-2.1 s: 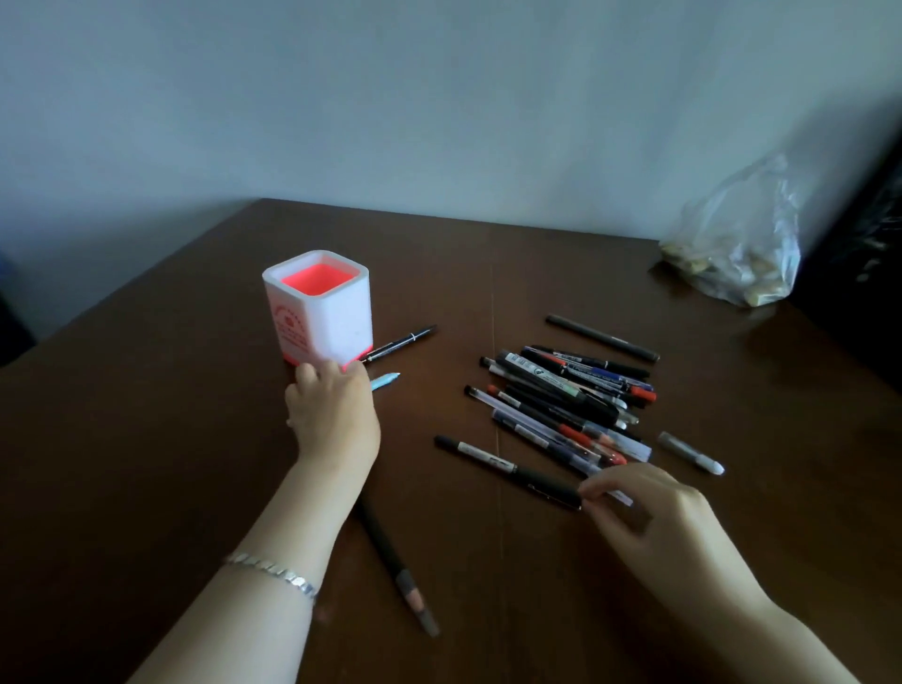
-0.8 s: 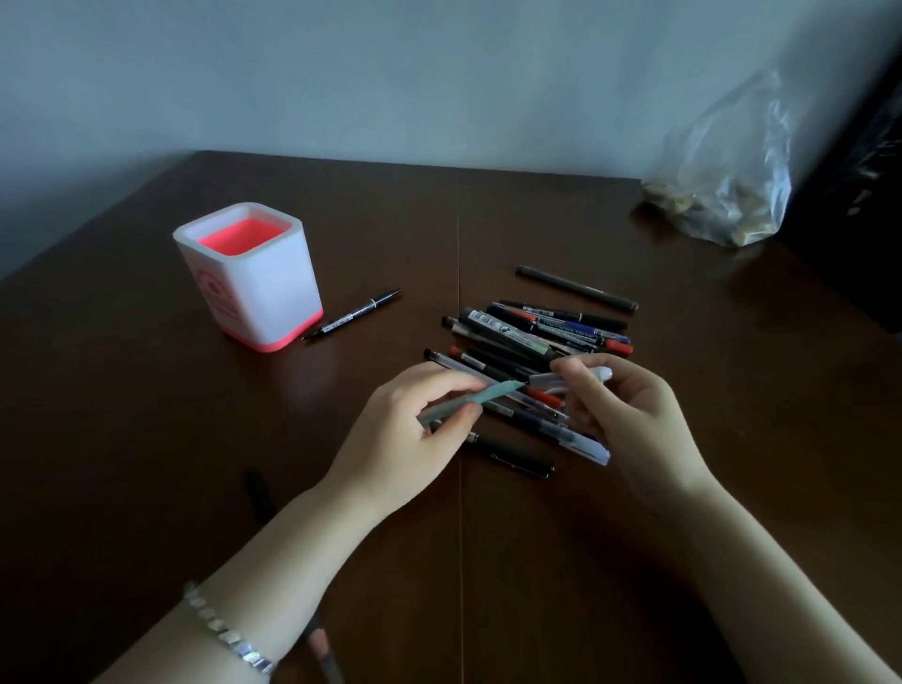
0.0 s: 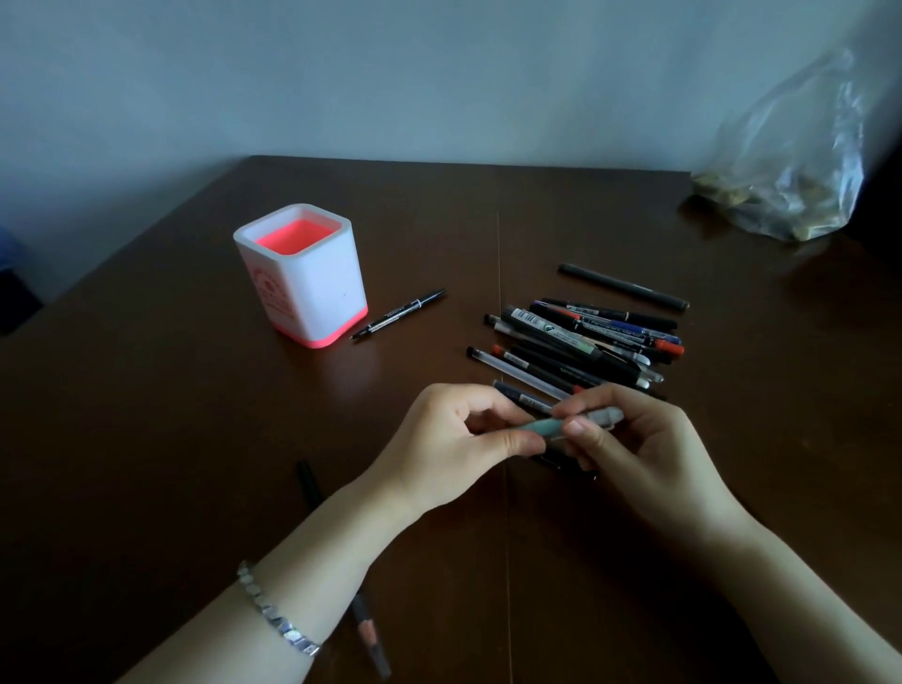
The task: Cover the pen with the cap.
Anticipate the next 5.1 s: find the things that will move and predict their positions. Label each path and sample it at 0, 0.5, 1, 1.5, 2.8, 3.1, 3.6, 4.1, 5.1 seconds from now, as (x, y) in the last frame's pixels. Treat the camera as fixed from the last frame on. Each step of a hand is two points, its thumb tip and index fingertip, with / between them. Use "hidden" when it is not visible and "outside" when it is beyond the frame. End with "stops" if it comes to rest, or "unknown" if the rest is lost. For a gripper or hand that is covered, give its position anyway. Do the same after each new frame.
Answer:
light blue pen: (538, 429) (563, 383) (544, 435) stops
clear pen cap with white tip: (592, 420) (625, 392) (596, 457) stops
black double-ended marker: (400, 315) (400, 315) (401, 309) hidden (534, 392) (540, 403) (541, 408) (477, 341) (495, 366)
large black marker cap: (733, 508) (733, 508) (733, 508) (733, 508) (656, 374) (614, 397) (604, 402) (475, 293) (450, 351)
small black marker cap: hidden hidden hidden hidden hidden hidden hidden (637, 428) (581, 400)
left hand: (539, 437)/(550, 423) (473, 365)/(480, 337) (378, 334)/(396, 316) (479, 371)/(486, 334) (527, 399)/(536, 374) (533, 407)/(538, 383) (537, 406)/(539, 390) (487, 349)/(500, 346) (526, 379)/(522, 371)
right hand: (568, 427)/(547, 415) (588, 400)/(584, 363) (432, 284)/(405, 264) (479, 349)/(467, 349) (650, 363)/(630, 363) (603, 392)/(587, 382) (576, 404)/(570, 386) (628, 431)/(636, 425) (581, 407)/(576, 383)

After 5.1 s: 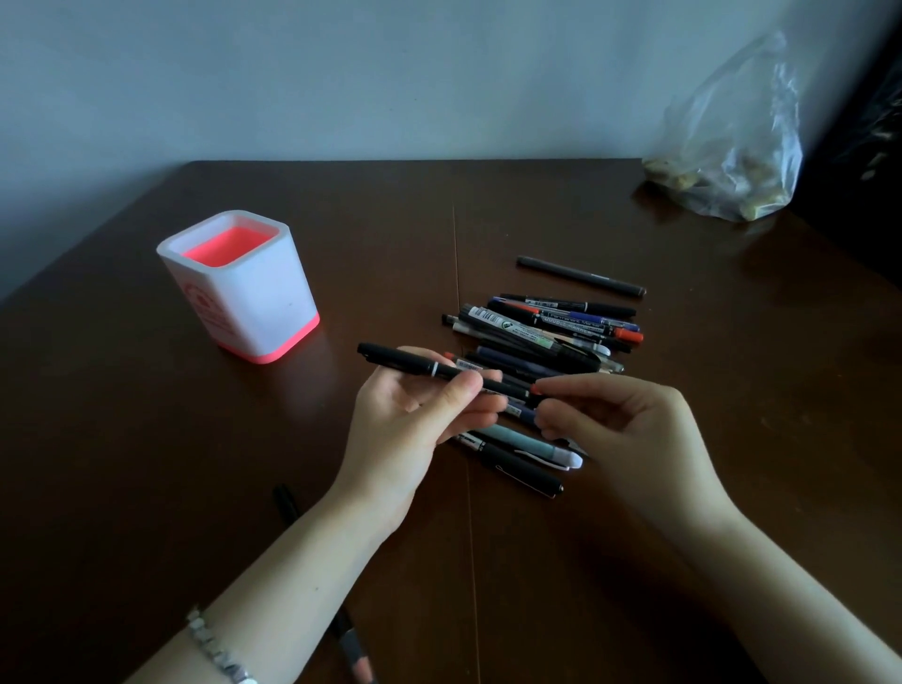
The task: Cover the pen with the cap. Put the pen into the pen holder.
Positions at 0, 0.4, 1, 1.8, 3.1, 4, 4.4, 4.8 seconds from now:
white and pink pen holder: (241, 288) (241, 288) (241, 288) (241, 288) (251, 289) (327, 367) stops
light blue pen: (516, 440) (516, 440) (516, 440) (516, 440) (516, 440) (516, 440) (489, 420) (420, 250)
black double-ended marker: (445, 372) (451, 377) (385, 426) (420, 280) (560, 363) (302, 299) stops
large black marker cap: (396, 360) (398, 356) (326, 393) (360, 218) hidden (315, 274) stops
small black marker cap: (537, 401) (524, 410) (442, 476) hidden hidden hidden hidden hidden
black pencil with clear cap: (327, 592) (327, 592) (327, 592) (405, 404) (603, 290) (324, 331) stops
black pen with white label: (502, 460) (502, 460) (502, 460) (502, 460) (502, 460) (502, 460) (477, 429) (400, 209)
left hand: (478, 383)/(474, 375) (483, 388)/(472, 380) (314, 315)/(325, 311) (348, 410)/(356, 382) (272, 263)/(191, 243) (369, 345)/(286, 252) (366, 345)/(267, 257) (375, 344)/(300, 267)
right hand: (537, 407)/(530, 383) (534, 410)/(525, 397) (351, 530)/(406, 498) (383, 347)/(410, 385) (590, 242)/(571, 274) (471, 370)/(481, 353) (507, 442)/(495, 402) (443, 222)/(389, 234)

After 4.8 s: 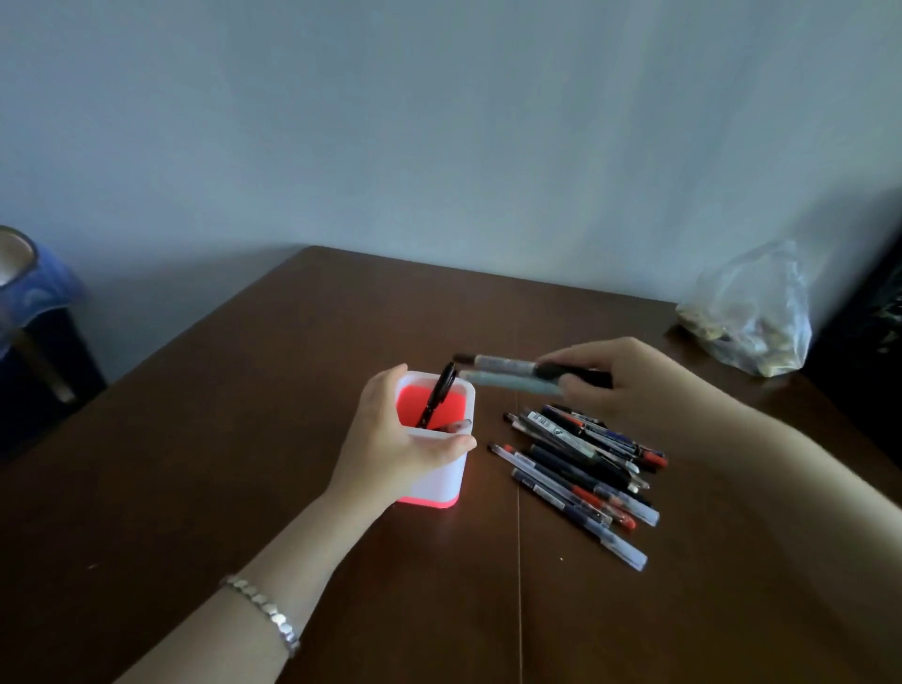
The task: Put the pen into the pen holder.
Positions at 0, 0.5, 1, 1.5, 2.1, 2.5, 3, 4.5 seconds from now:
light blue pen: (528, 385) (444, 403) (444, 403) (444, 403) hidden hidden hidden hidden
black pen with white label: (533, 369) (451, 390) (451, 390) (451, 390) hidden hidden hidden hidden
pair of clear-capped black gel pens: (571, 508) (571, 508) (558, 498) (582, 349) (433, 405) (441, 394) (441, 394) hidden
red and black gel pen pair: (575, 489) (575, 489) (575, 489) (575, 489) (575, 489) (570, 481) (574, 424) (486, 407)
left hand: (475, 434)/(427, 368) (472, 434)/(414, 363) stops
right hand: (548, 373)/(517, 377) (519, 419)/(515, 410) (561, 511)/(553, 482) (598, 378)/(590, 402) (427, 373)/(423, 368) (584, 490)/(584, 470) (565, 441)/(563, 429) (574, 486)/(569, 484)

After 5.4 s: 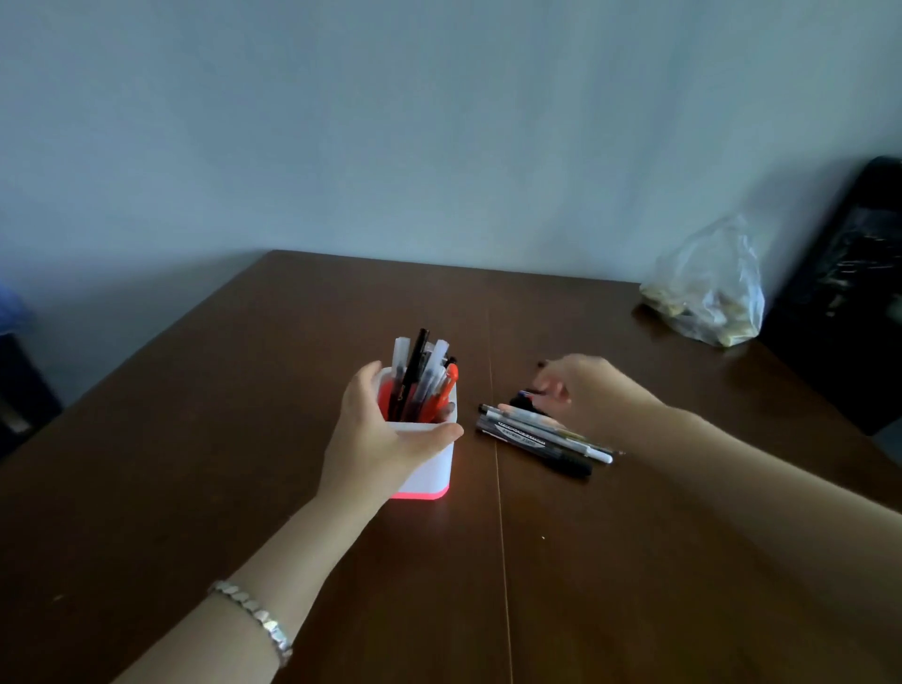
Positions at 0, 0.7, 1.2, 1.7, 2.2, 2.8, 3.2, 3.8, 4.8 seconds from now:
white and pink pen holder: (417, 434) (438, 437) (438, 437) (437, 437) (438, 439) (438, 438) (437, 438) (436, 438) (455, 435)
thick labeled black marker and white pen: (536, 447) (547, 462) (503, 360) (409, 382) (420, 400) (426, 381) stops
pair of translucent pens: (547, 432) (547, 432) (547, 432) hidden hidden (550, 435) (559, 413) (446, 395) (483, 392)
left hand: (458, 423)/(387, 353) (472, 425)/(410, 357) (475, 429)/(409, 361) (486, 430)/(417, 362) (484, 429)/(408, 354) (475, 430)/(400, 357) (477, 430)/(402, 356) (483, 432)/(404, 358) (490, 430)/(422, 355)
right hand: (531, 390)/(530, 382) (553, 472)/(547, 450) (517, 347)/(507, 360) (428, 326)/(422, 294) (402, 338)/(398, 318) (569, 453)/(571, 422) (572, 425)/(559, 413) (423, 371)/(428, 358) (570, 438)/(563, 421)

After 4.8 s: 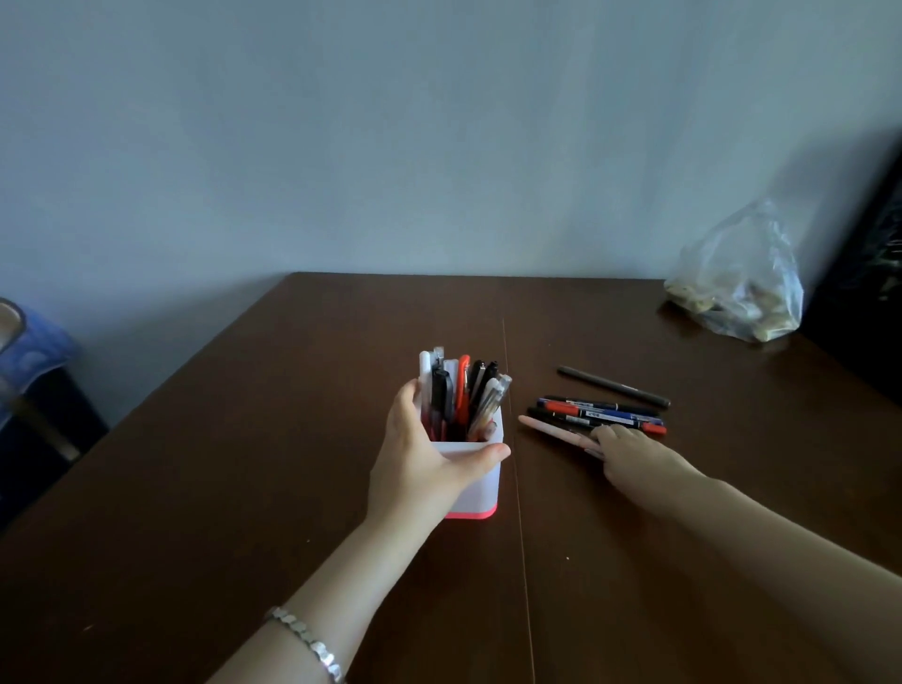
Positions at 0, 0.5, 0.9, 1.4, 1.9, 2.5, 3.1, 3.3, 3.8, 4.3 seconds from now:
peach pen: (571, 437) (565, 359) (526, 347) (542, 348) (510, 357) (469, 415) (469, 415) hidden hidden hidden
black double-ended marker: (571, 423) (560, 374) (510, 363) (417, 328) (440, 404) stops
red-capped marker: (603, 417) (603, 417) (603, 417) (603, 417) (603, 417) (603, 417) (601, 422) (593, 374) (438, 340) (458, 396)
black double-ended marker: hidden (585, 424) (585, 424) (585, 424) (585, 424) (585, 424) (601, 429) (610, 359) (578, 345) (494, 384)
left hand: (501, 447)/(430, 372) (508, 448)/(433, 374) (496, 426)/(412, 358) (391, 294)/(400, 310) (445, 401)/(422, 355) (517, 457)/(474, 381) (516, 458)/(446, 370) (496, 388)/(449, 347) (434, 305)/(439, 301) (470, 413)/(468, 364)
right hand: (592, 449)/(585, 431) (598, 350)/(580, 366) (547, 344)/(527, 355) (553, 349)/(544, 350) (500, 322)/(519, 334) (596, 351)/(580, 343) (635, 453)/(634, 450) (621, 428)/(607, 442) (603, 358)/(581, 351) (482, 348)/(487, 357)

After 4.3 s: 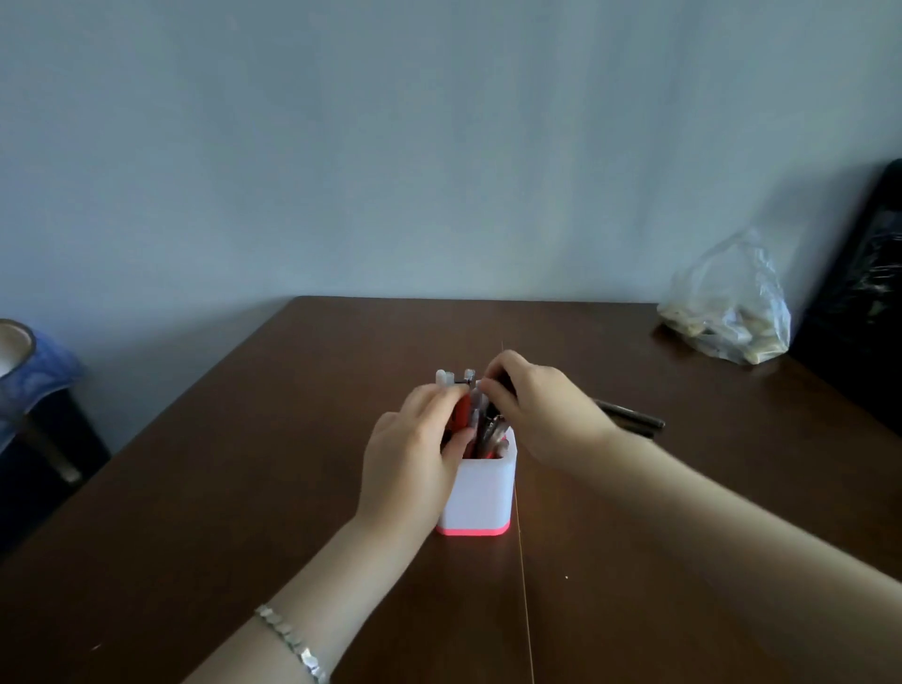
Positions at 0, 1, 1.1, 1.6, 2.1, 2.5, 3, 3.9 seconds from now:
red-capped marker: (459, 417) (477, 436) stops
blue pen and black pen pair: (590, 430) (592, 434) (593, 439) (602, 421) (501, 396) (501, 401) (501, 409) hidden
dark gray pen: (617, 412) (617, 412) (617, 412) (617, 412) (617, 412) (617, 412) (604, 416) (482, 397)
left hand: (470, 434)/(469, 387) (514, 454)/(467, 398) (514, 457)/(473, 397) (519, 458)/(482, 411) (516, 461)/(468, 403) (519, 455)/(473, 399) (513, 462)/(471, 406) (519, 455)/(478, 401)
right hand: (482, 372)/(487, 380) (602, 440)/(621, 430) (603, 449)/(619, 439) (604, 427)/(602, 455) (488, 359)/(498, 365) (468, 403)/(456, 367) (634, 435)/(627, 423) (473, 398)/(471, 367)

